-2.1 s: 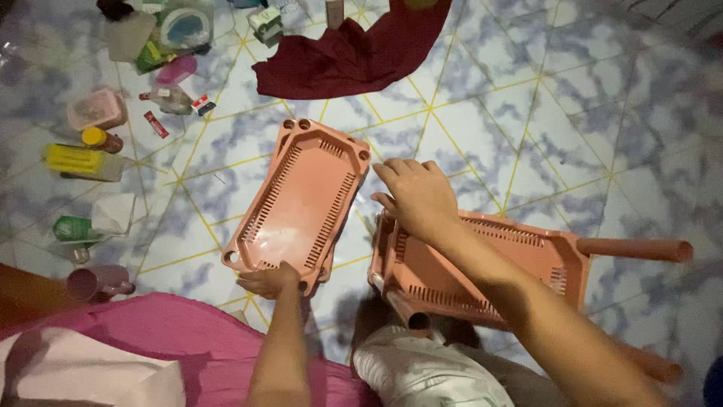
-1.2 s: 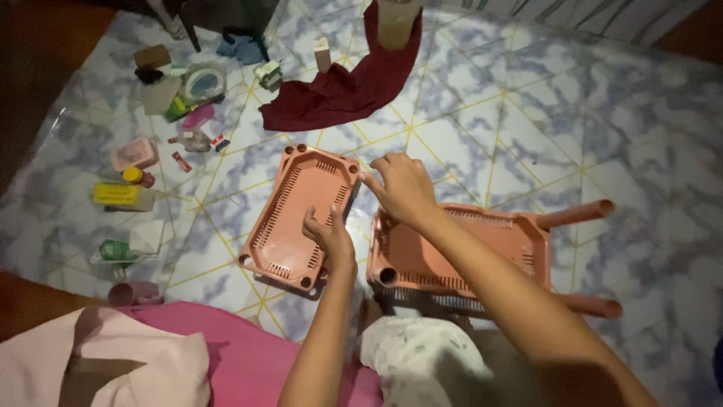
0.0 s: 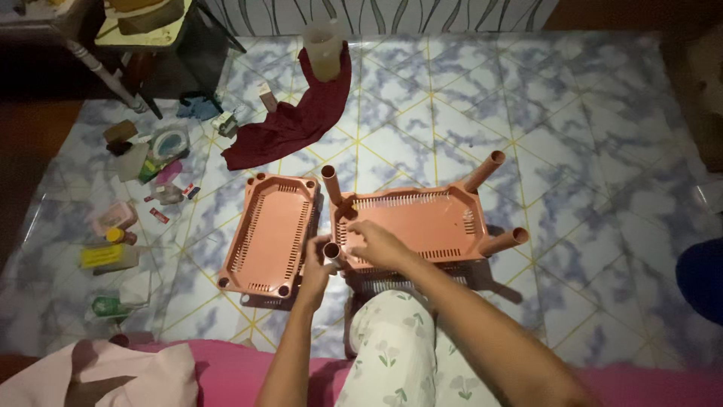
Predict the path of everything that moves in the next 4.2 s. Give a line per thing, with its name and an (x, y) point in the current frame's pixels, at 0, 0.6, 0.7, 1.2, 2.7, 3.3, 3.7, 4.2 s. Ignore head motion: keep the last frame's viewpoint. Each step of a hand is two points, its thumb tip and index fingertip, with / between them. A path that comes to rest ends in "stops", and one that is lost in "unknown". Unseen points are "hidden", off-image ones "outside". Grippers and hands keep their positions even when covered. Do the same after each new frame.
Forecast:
left hand: (338, 266)/(328, 241) (343, 256)/(341, 248) (341, 254)/(338, 247) (329, 254)/(333, 241) (344, 237)/(343, 245) (342, 234)/(341, 242) stops
right hand: (349, 252)/(349, 228) (335, 254)/(331, 239) (334, 255)/(332, 242) (330, 258)/(331, 239) (336, 260)/(338, 243) (330, 261)/(335, 249) (325, 266)/(334, 251) (328, 263)/(329, 247)

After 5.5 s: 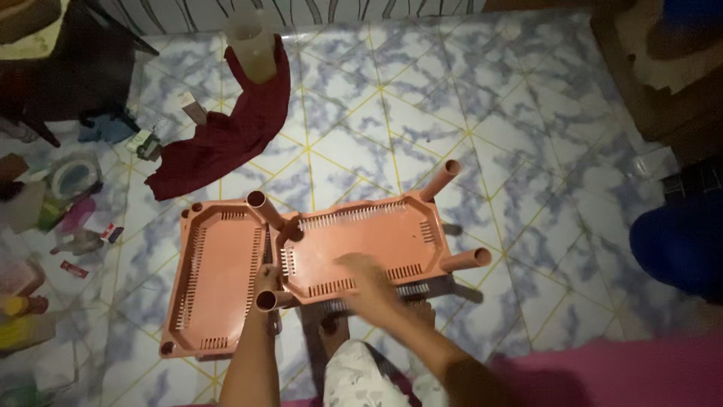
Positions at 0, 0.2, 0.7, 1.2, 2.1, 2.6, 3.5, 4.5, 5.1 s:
salmon plastic tube: (441, 181) (441, 181) (441, 181) (437, 174) (437, 180) (435, 173) (434, 179) (465, 165) (454, 176)
left hand: (288, 262)/(284, 266) (277, 259)/(276, 263) (266, 216)/(262, 209) (401, 193)/(396, 189) (401, 203)/(393, 199) (402, 205)/(397, 197) (401, 205)/(396, 200) (399, 202)/(394, 198) (398, 192)/(389, 184)
right hand: (342, 292)/(340, 262) (415, 257)/(413, 240) (451, 201)/(477, 173) (424, 182)/(431, 174) (424, 190)/(436, 184) (419, 184)/(424, 183) (417, 180)/(422, 178) (446, 164)/(460, 167) (434, 172)/(447, 176)

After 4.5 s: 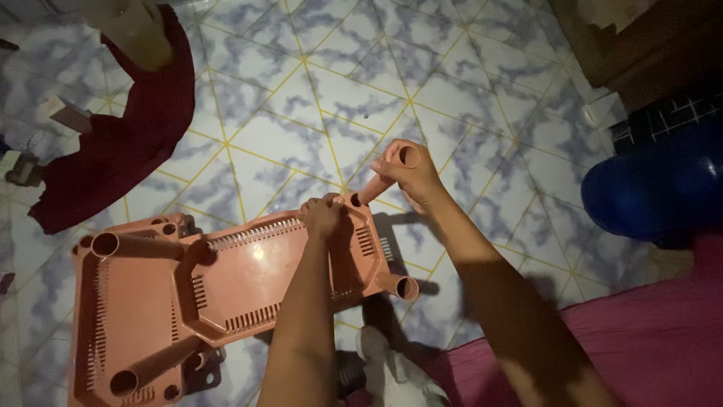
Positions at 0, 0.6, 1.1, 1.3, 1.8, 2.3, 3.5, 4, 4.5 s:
salmon plastic tube: (385, 177) (378, 186) (239, 216) (108, 283) outside (122, 325) hidden hidden hidden
salmon plastic tube: (396, 285) (396, 285) (396, 285) (396, 285) (396, 285) (396, 285) (396, 285) (409, 286) (421, 288)
left hand: (341, 200)/(336, 195) (336, 191)/(326, 181) (226, 211)/(238, 185) (113, 263)/(154, 244) (3, 366)/(49, 339) (112, 334)/(136, 327) (69, 345)/(70, 356) (352, 248)/(350, 235) (388, 260)/(383, 244)
right hand: (374, 164)/(392, 166) (364, 173)/(379, 176) (216, 186)/(229, 189) (48, 252)/(79, 255) outside (107, 313)/(127, 299) (117, 331)/(110, 328) (409, 230)/(404, 229) (419, 254)/(409, 263)

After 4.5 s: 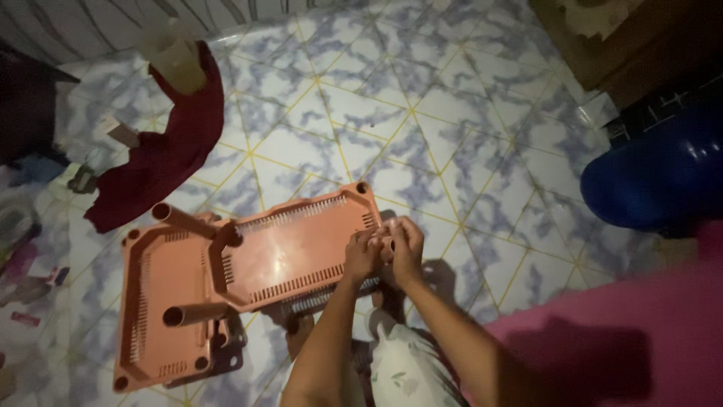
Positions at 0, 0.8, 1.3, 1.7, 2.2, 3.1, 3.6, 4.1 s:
salmon plastic tube: (390, 245) (389, 232) (387, 225) (304, 244) (61, 331) (188, 331) (183, 324) (183, 324)
left hand: (377, 239)/(373, 227) (385, 241)/(381, 232) (371, 210)/(379, 218) (281, 243)/(306, 223) (26, 350)/(77, 318) (186, 302)/(178, 318) (199, 295)/(192, 286) (225, 284)/(244, 278)
right hand: (394, 223)/(387, 232) (385, 217)/(385, 234) (405, 180)/(389, 211) (300, 194)/(291, 215) (59, 284)/(48, 304) (206, 283)/(207, 290) (114, 330)/(118, 310) (176, 312)/(182, 291)

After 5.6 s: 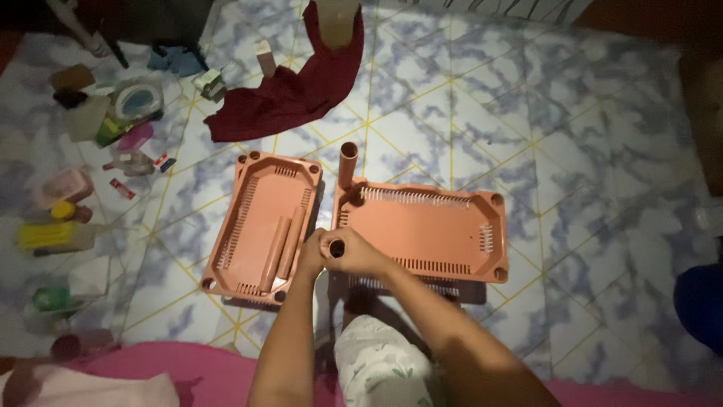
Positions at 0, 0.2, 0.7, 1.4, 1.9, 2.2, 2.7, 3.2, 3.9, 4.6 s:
salmon plastic shelf rack: (420, 231) (420, 231) (420, 231) (420, 231) (420, 235) (420, 238) (414, 224) (420, 210) stops
left hand: (335, 252)/(328, 242) (334, 245)/(330, 241) (329, 240)/(330, 241) (298, 245)/(316, 229) (336, 258)/(317, 240) (342, 255)/(336, 241) (347, 260)/(342, 245) (322, 223)/(333, 228) (332, 221)/(342, 228) (332, 225)/(342, 227)
right hand: (326, 263)/(331, 257) (323, 264)/(327, 257) (317, 240)/(325, 245) (309, 254)/(322, 247) (304, 251)/(321, 253) (306, 253)/(321, 252) (323, 264)/(329, 260) (321, 251)/(332, 250) (330, 253)/(336, 254) (330, 253)/(335, 256)

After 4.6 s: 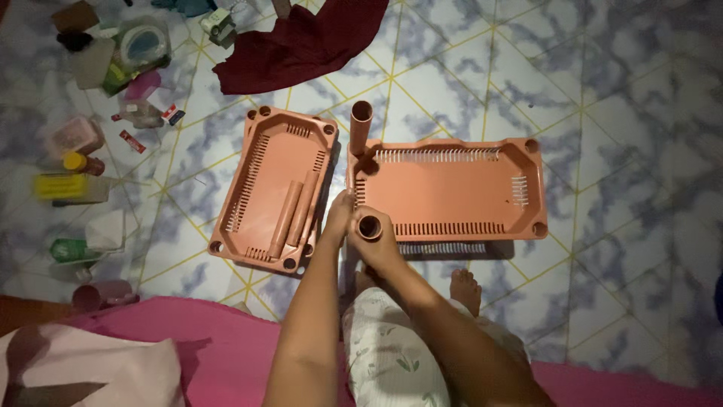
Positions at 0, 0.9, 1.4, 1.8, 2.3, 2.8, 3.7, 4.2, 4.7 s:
salmon plastic tube: (368, 228) (337, 221) (268, 211) (272, 196) (274, 213) stops
salmon plastic tube: (359, 129) (359, 129) (359, 129) (359, 129) (369, 129) (362, 129) (368, 139) (370, 45) (357, 136)
left hand: (350, 193)/(360, 195) (328, 221)/(336, 208) (272, 210)/(267, 210) (274, 204)/(268, 210) (344, 163)/(346, 169) (347, 169)/(352, 174) (352, 171)/(354, 180) (354, 171)/(356, 174) (315, 179)/(313, 172)
right hand: (347, 227)/(352, 231) (339, 172)/(338, 180) (347, 164)/(348, 172) (369, 152)/(371, 162) (358, 133)/(370, 121) (347, 129)/(359, 127) (344, 123)/(356, 131) (353, 40)/(364, 45) (340, 124)/(346, 134)

